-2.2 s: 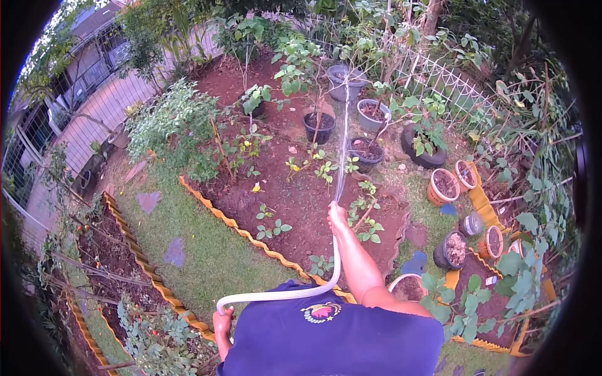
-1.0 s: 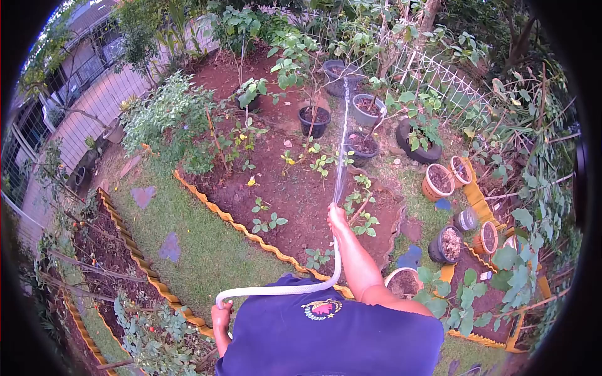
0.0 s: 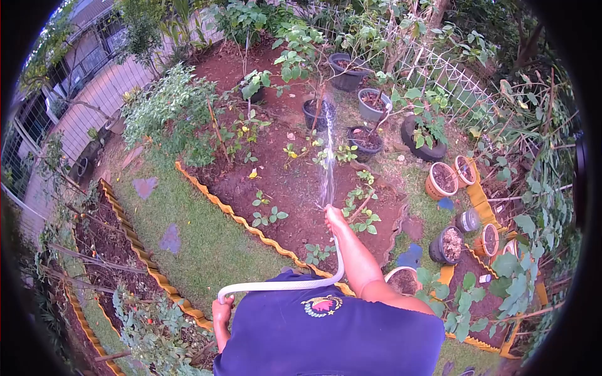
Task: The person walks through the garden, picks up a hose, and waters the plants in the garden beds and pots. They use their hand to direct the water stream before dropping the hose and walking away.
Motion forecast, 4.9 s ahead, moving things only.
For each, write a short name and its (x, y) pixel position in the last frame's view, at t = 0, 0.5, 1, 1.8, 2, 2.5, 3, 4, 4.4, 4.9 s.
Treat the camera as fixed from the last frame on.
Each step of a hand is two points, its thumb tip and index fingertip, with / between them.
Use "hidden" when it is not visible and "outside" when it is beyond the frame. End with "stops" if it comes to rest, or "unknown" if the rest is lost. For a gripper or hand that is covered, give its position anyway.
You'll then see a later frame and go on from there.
white garden hose: (307, 285) (307, 284) (308, 285) (308, 283) (308, 283) (309, 283) (307, 286) (307, 283) (307, 279) (319, 276)
left hand: (233, 297)/(232, 304) (233, 297)/(232, 304) (233, 297)/(233, 304) (234, 296)/(233, 303) (234, 297)/(233, 304) (235, 297)/(234, 304) (234, 296)/(234, 302) (235, 297)/(236, 301) (238, 293)/(238, 297) (245, 286)/(244, 293)
right hand: (326, 208)/(326, 216) (325, 208)/(327, 216) (325, 206)/(325, 214) (326, 205)/(327, 214) (327, 205)/(327, 213) (328, 206)/(327, 214) (299, 199)/(298, 206) (293, 187)/(292, 195) (297, 178)/(299, 187) (345, 199)/(343, 206)

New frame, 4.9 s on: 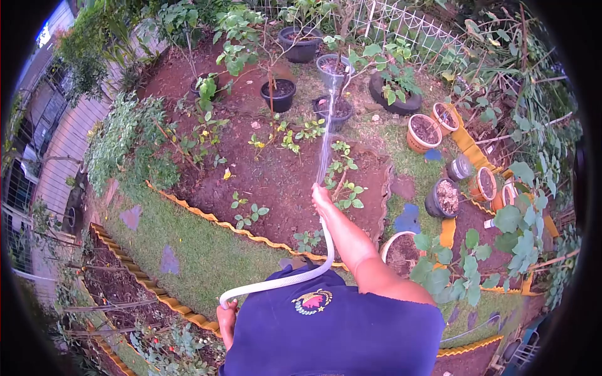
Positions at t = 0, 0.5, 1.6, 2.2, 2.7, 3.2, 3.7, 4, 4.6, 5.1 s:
white garden hose: (303, 277) (304, 309) (331, 350) (347, 371) (353, 374) (356, 374) (321, 341) (298, 310) (266, 234) (270, 221)
left hand: (234, 302)/(235, 309) (234, 315)/(233, 321) (306, 321)/(305, 322) (314, 343)/(311, 344) (301, 349)/(296, 349) (300, 349)/(292, 350) (226, 318)/(222, 316) (233, 299)/(228, 298) (251, 237)/(250, 233) (264, 225)/(262, 224)
right hand: (313, 187)/(313, 196) (320, 221)/(318, 228) (366, 302)/(363, 301) (397, 341)/(393, 337) (395, 318)/(389, 325) (394, 314)/(393, 320) (359, 280)/(358, 276) (321, 236)/(320, 234) (303, 222)/(308, 219) (314, 291)/(314, 292)

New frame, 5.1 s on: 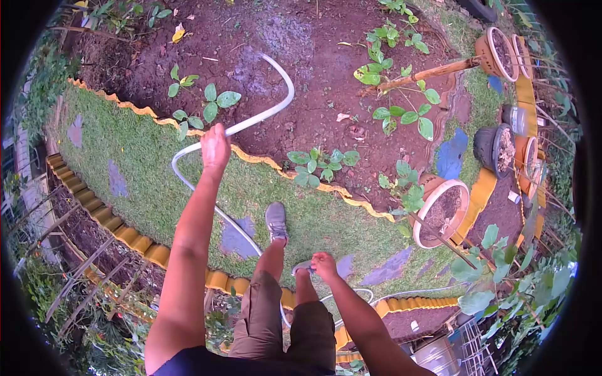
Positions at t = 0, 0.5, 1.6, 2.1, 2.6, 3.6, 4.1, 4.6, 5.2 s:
white garden hose: (240, 126) (251, 122) (225, 107) (429, 252) stops
left hand: (228, 134)/(222, 132) (238, 128)/(233, 114) (202, 127)/(190, 105) (237, 234)/(233, 224) (258, 269)/(254, 260) (456, 312)/(456, 305) (479, 310)/(479, 306) (491, 307)/(488, 306) (496, 311)/(495, 310)
right hand: (314, 256)/(313, 255) (322, 266)/(321, 265) (316, 273)/(315, 271) (339, 310)/(338, 308) (338, 368)/(335, 369) (382, 360)/(380, 360) (431, 343)/(428, 342) (445, 334)/(442, 334) (467, 334)/(465, 334)

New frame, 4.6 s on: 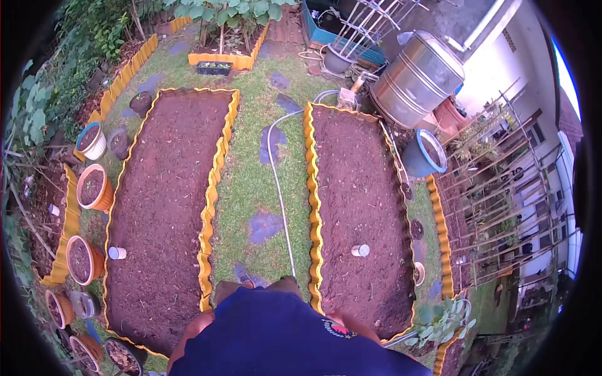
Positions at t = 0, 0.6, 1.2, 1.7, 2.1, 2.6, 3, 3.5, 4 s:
left hand: (219, 318)/(222, 315) (230, 214)/(232, 215) (207, 183)/(212, 186) (204, 199)/(210, 198) (230, 222)/(230, 220) (259, 275)/(259, 272) (289, 336)/(286, 329) (289, 366)/(284, 362) outside
right hand: (333, 308)/(334, 310) (341, 181)/(343, 181) (312, 241)/(312, 245) (291, 174)/(292, 177) (303, 192)/(305, 193) (285, 196)/(283, 200) (255, 265)/(252, 270) (217, 332)/(214, 334) outside/(210, 374)

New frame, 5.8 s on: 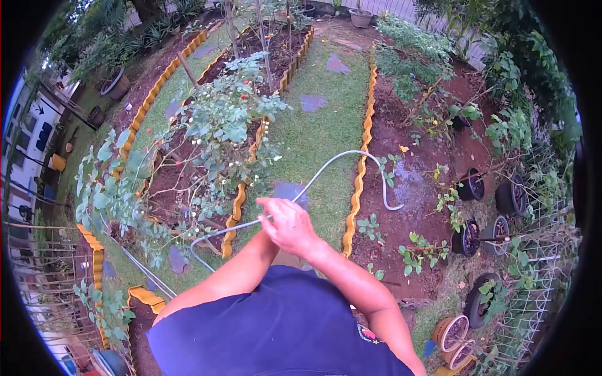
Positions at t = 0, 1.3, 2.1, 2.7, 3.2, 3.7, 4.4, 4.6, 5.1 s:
white garden hose: (348, 152) (348, 152) (360, 177) (381, 207) (387, 185) (408, 179) (372, 162) (379, 158) (404, 162)
left hand: (285, 217)/(288, 204) (287, 185)/(288, 187) (350, 157)/(352, 148) (387, 156)/(385, 154) (400, 141)/(396, 136) (421, 139)/(418, 133) (447, 96)/(448, 98) (441, 104)/(440, 104) (381, 121)/(372, 127)
right hand: (267, 219)/(268, 203) (379, 187)/(376, 191) (395, 195)/(392, 194) (447, 174)/(444, 173) (475, 155)/(471, 159) (472, 140)/(469, 140) (438, 93)/(434, 95) (446, 94)/(441, 96) (469, 101)/(464, 100)

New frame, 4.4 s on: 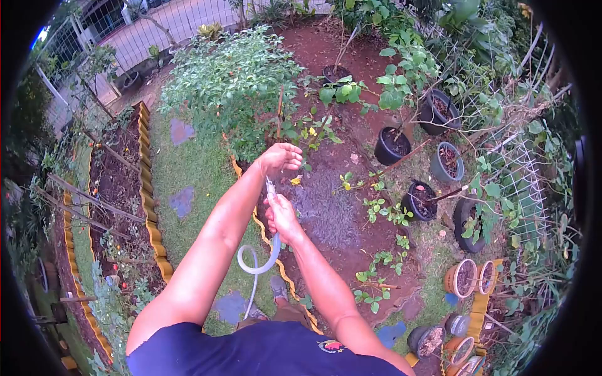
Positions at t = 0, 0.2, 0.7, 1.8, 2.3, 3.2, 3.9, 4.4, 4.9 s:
white garden hose: (266, 267) (269, 259) (294, 228) (267, 314) (252, 320) (241, 335) (248, 330) (257, 328) (262, 327)
left hand: (296, 154)/(299, 153) (295, 165)/(294, 161) (235, 258)/(234, 262) (176, 337)/(180, 348) (159, 343)/(165, 353) (158, 350)/(162, 358) (169, 345)/(171, 353) (182, 346)/(182, 353) (190, 345)/(189, 347)
right hand: (272, 195)/(268, 203) (286, 183)/(280, 194) (334, 150)/(324, 151) (267, 214)/(272, 226) (259, 250)/(261, 259) (245, 260)/(256, 261) (254, 266)/(265, 267) (270, 274)/(278, 274) (275, 262)/(282, 264)

